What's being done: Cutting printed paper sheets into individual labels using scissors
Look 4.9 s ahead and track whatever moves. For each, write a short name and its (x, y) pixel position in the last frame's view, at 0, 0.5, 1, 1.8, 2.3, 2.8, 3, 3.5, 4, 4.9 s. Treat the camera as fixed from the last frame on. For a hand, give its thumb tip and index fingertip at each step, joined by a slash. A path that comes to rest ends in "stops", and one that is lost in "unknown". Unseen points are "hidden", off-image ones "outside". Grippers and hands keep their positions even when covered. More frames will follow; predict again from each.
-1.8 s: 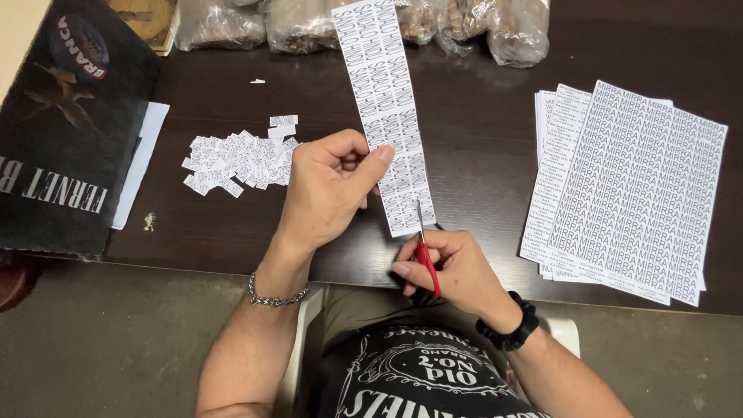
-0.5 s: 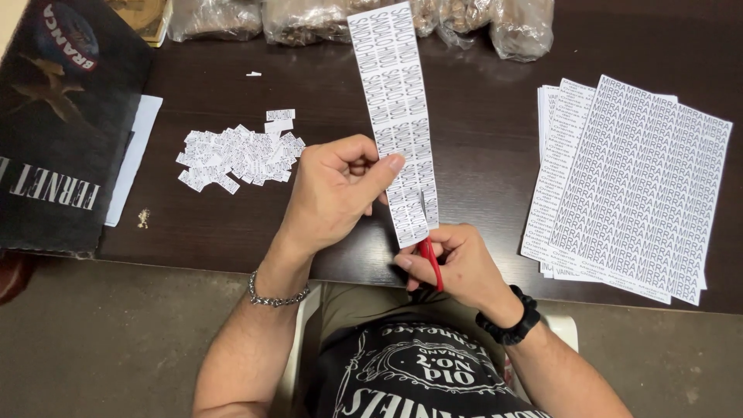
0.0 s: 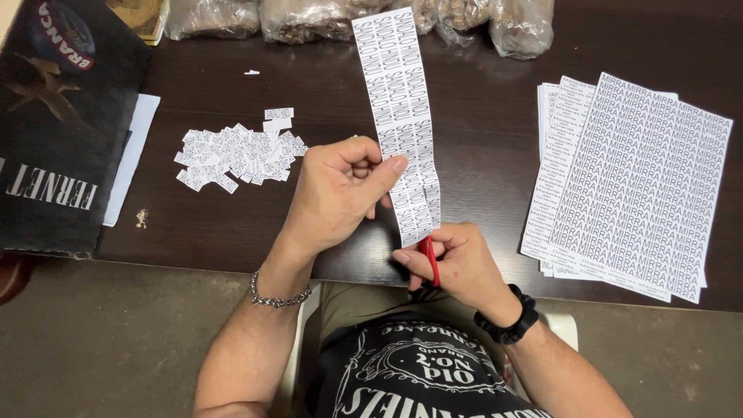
red-handled scissors: (428, 245) (431, 241) (436, 241) (438, 246) (430, 235) (431, 235) (430, 231) (428, 239) (428, 238) (426, 206)
printed label sheet piece: (402, 128) (407, 139) (419, 139) (418, 160) (412, 185) (410, 189) (411, 204) (404, 208) (406, 219) (416, 229)
left hand: (399, 162)/(390, 184) (407, 171)/(396, 191) (412, 181)/(404, 199) (416, 197)/(409, 214) (407, 181)/(394, 197) (407, 180)/(395, 204) (405, 186)/(394, 208) (399, 178)/(385, 193) (403, 180)/(390, 202) (399, 169)/(391, 189)
right hand: (398, 260)/(400, 261) (401, 253)/(404, 255) (400, 249)/(403, 250) (398, 253)/(404, 248) (392, 253)/(402, 245) (385, 246)/(396, 238) (387, 250)/(401, 243) (396, 249)/(403, 244) (392, 244)/(397, 228) (382, 224)/(387, 216)

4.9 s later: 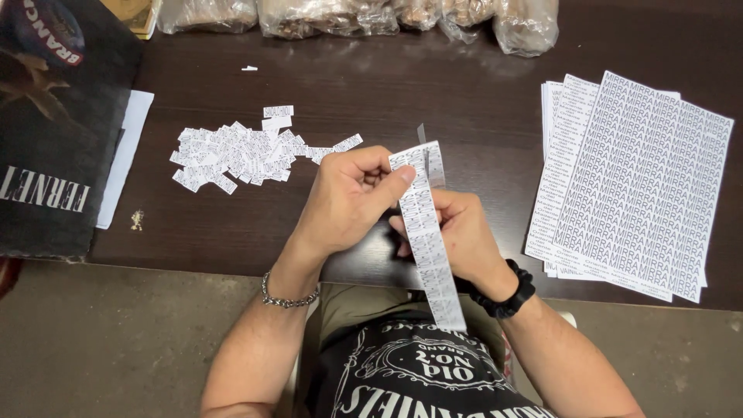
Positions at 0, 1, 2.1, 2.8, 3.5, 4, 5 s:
red-handled scissors: (433, 209) (429, 218) (471, 171) (427, 260) (430, 258) stops
printed label sheet piece: (425, 233) (415, 225) (423, 182) (384, 104) (402, 131) (403, 131) (415, 140)
narrow white paper strip: (430, 157) (439, 193) stops
left hand: (407, 172)/(398, 193) (401, 159)/(396, 176) (414, 199)/(408, 196) (386, 155)/(386, 163) (397, 165)/(400, 175) (401, 167)/(402, 177) (409, 177)/(411, 186)
right hand: (388, 228)/(393, 220) (396, 228)/(397, 211) (424, 180)/(440, 162) (402, 294)/(396, 264) (408, 287)/(402, 265) (405, 286)/(402, 271) (401, 272)/(405, 275)

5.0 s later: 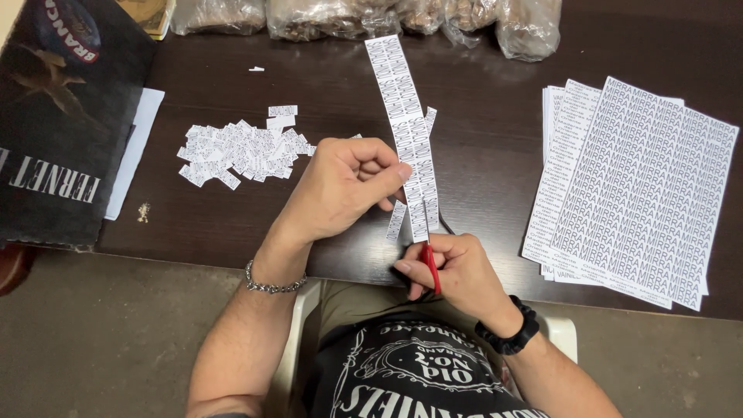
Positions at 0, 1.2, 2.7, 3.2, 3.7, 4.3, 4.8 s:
red-handled scissors: (428, 252) (439, 252) (433, 250) (435, 248) (432, 243) (433, 236) (430, 242)
printed label sheet piece: (410, 137) (424, 163) (424, 179) (424, 193) (418, 210) (422, 225) (416, 222)
left hand: (403, 173)/(405, 183) (415, 198)/(414, 210) (415, 198)/(413, 213) (414, 209)/(411, 223) (414, 190)/(407, 209) (416, 203)/(408, 219) (411, 177)/(401, 200)
right hand: (396, 269)/(400, 272) (400, 263)/(407, 267) (392, 253)/(402, 266) (391, 248)/(401, 261) stops

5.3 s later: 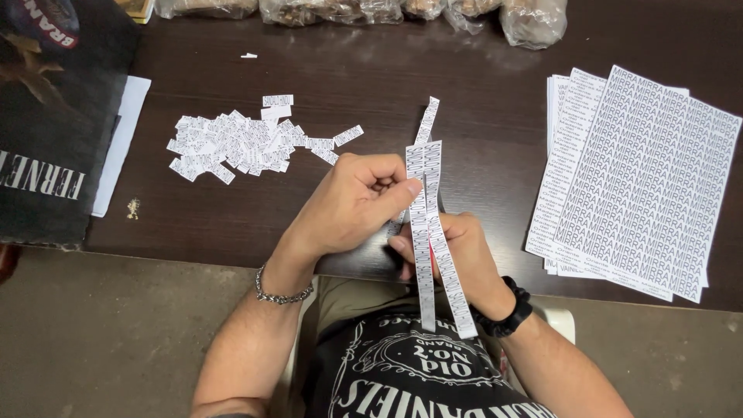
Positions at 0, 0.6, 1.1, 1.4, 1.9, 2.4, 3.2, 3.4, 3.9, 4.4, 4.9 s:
red-handled scissors: (432, 247) (428, 243) (427, 246) (411, 213) (516, 113) (491, 181) (470, 148) (432, 142) (344, 190) (339, 186) (363, 158)
printed label sheet piece: (420, 236) (415, 235) (415, 244) (398, 204) (387, 186) (422, 158) (339, 167) (315, 157) (271, 159) (270, 162) (250, 171)
narrow printed label strip: hidden hidden (440, 264) (420, 222) (438, 192) (413, 198) stops
left hand: (414, 185)/(401, 208) (412, 191)/(395, 207) (408, 180)/(396, 203) (387, 153)/(377, 180) (383, 134)/(376, 159) (411, 117)/(408, 147) (332, 199)/(334, 187) (329, 162)/(336, 178) (301, 154)/(319, 159) (298, 154)/(317, 157) (293, 163)/(305, 165)
right hand: (387, 248)/(396, 258) (381, 243)/(393, 258) (379, 238)/(390, 248) (373, 218)/(385, 227) (502, 118)/(514, 119) (438, 206)/(453, 173) (415, 168)/(433, 144) (385, 166)/(398, 142) (317, 219)/(322, 210) (309, 214)/(317, 213) (326, 176)/(327, 170)

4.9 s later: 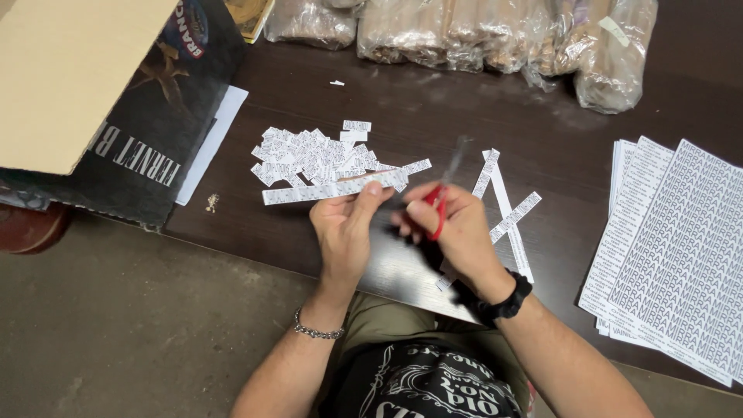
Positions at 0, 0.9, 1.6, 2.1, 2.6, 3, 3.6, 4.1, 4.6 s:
red-handled scissors: (441, 193) (404, 222) (443, 186) (396, 232) (391, 228) (390, 228) (461, 185) (392, 235) (392, 232)
printed label sheet piece: (337, 188) (359, 186) (349, 201) (334, 187) (359, 193) (345, 200) (367, 197) (383, 194) (366, 198)
left hand: (377, 187)/(385, 191) (382, 184)/(395, 191) (385, 195)/(393, 198) (351, 179)/(361, 186) (373, 188)/(385, 201) (370, 192)/(382, 202) (356, 201)/(362, 205) (372, 197)/(380, 207) (373, 197)/(381, 205)
right hand: (405, 204)/(404, 199) (370, 244)/(374, 241) (399, 205)/(411, 176) (370, 264)/(369, 234) (362, 251)/(364, 244) (361, 252)/(365, 249) (412, 198)/(426, 180) (362, 257)/(361, 245) (363, 253)/(365, 253)

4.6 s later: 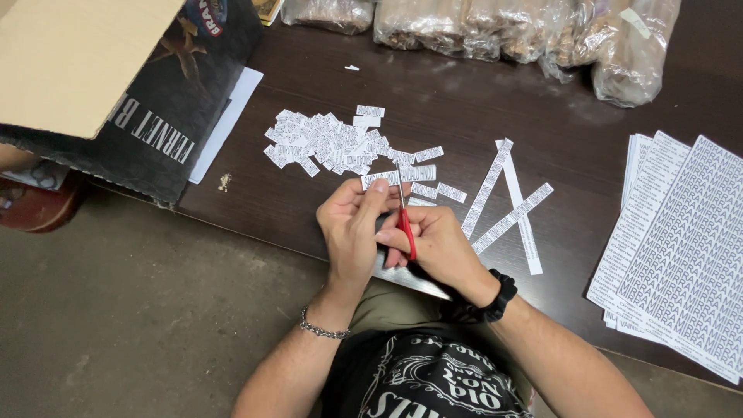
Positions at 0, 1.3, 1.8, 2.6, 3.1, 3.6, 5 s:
red-handled scissors: (404, 216) (603, 300) (474, 307) (483, 269) (454, 249) (420, 241) (416, 238)
narrow printed label strip: (482, 199) (454, 200) (432, 248) (393, 249) (335, 201) (361, 212) (336, 190)
left hand: (387, 179)/(395, 188) (450, 333)/(452, 243) (398, 286)/(416, 276) (403, 275)/(415, 233) (376, 191)/(385, 202) (407, 201)/(420, 228) (354, 183)/(367, 198)
right hand: (375, 235)/(377, 236) (604, 309)/(543, 311) (437, 300)/(446, 264) (461, 265)/(456, 245) (425, 281)/(421, 250) (394, 265)/(397, 253) (387, 268)/(386, 242)

